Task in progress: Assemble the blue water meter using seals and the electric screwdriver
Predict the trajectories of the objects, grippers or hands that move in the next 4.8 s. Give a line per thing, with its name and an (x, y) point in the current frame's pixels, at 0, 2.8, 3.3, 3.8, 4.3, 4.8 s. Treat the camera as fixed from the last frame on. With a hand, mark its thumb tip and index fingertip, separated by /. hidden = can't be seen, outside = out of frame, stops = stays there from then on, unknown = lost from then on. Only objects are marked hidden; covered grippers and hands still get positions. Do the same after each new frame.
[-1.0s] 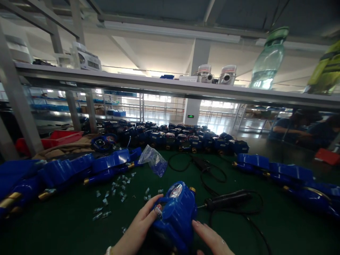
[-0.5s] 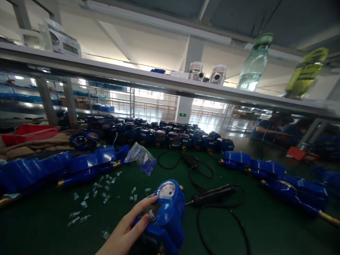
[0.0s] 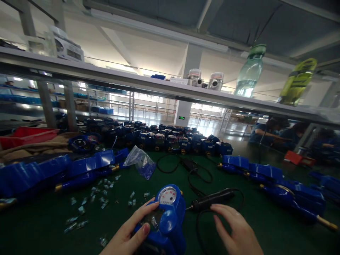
blue water meter: (166, 220) (163, 215) (163, 216) (162, 216) (162, 216) (159, 216)
black tweezers: hidden (168, 220) (175, 217) (183, 213) (192, 199) (197, 185)
left hand: (148, 220)/(155, 204) outside/(158, 206) outside/(159, 207) outside/(159, 209) (155, 245)/(165, 244) (126, 195)/(126, 194)
right hand: (216, 216)/(211, 207) (163, 235)/(159, 239) unknown

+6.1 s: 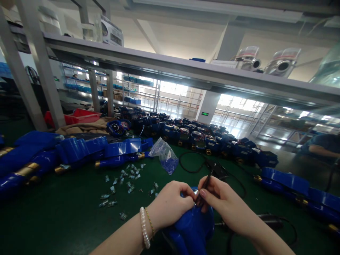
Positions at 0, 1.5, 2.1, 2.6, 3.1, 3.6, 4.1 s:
blue water meter: (189, 223) (189, 226) (188, 226) (189, 228) (190, 229) (204, 243) outside
black tweezers: (205, 185) (223, 205) (221, 202) (223, 202) (254, 228) (270, 241) (288, 254)
left hand: (192, 202)/(197, 205) (193, 203)/(199, 205) (192, 204)/(198, 207) (196, 210)/(196, 207) (170, 176)/(165, 180) (195, 228)/(187, 206) outside/(225, 228)
right hand: (198, 188)/(198, 193) (210, 204)/(209, 200) (208, 203)/(207, 199) (209, 204)/(208, 200) (245, 226)/(236, 219) unknown

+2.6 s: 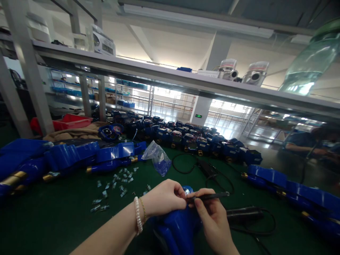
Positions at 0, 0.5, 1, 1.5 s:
blue water meter: (177, 222) (179, 222) (190, 234) (213, 243)
black tweezers: (208, 196) (233, 216) (246, 225) (260, 236)
left hand: (185, 206)/(185, 203) (161, 177)/(157, 181) (182, 222)/(178, 204) outside/(211, 221)
right hand: (196, 199)/(195, 196) (225, 215)/(219, 211) unknown

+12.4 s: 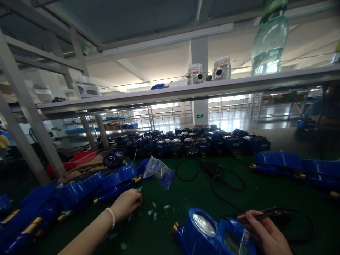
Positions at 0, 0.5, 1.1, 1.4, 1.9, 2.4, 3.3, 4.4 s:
clear plastic bag of blue seals: (160, 172) (160, 172) (162, 173) (161, 173) (161, 168) (161, 166) (157, 173) (153, 172)
left hand: (141, 203)/(141, 203) (153, 162)/(150, 164) (157, 163)/(154, 167) (152, 162)/(148, 162) (155, 154)/(152, 153) (158, 151)/(157, 148) (147, 159)/(144, 156) (171, 186)/(170, 181)
right hand: (247, 210)/(246, 212) (247, 211)/(246, 213) (247, 210)/(246, 213) (247, 209)/(245, 212) (248, 209)/(245, 212) (249, 209)/(248, 212) (251, 209)/(247, 211) (238, 217)/(231, 209)

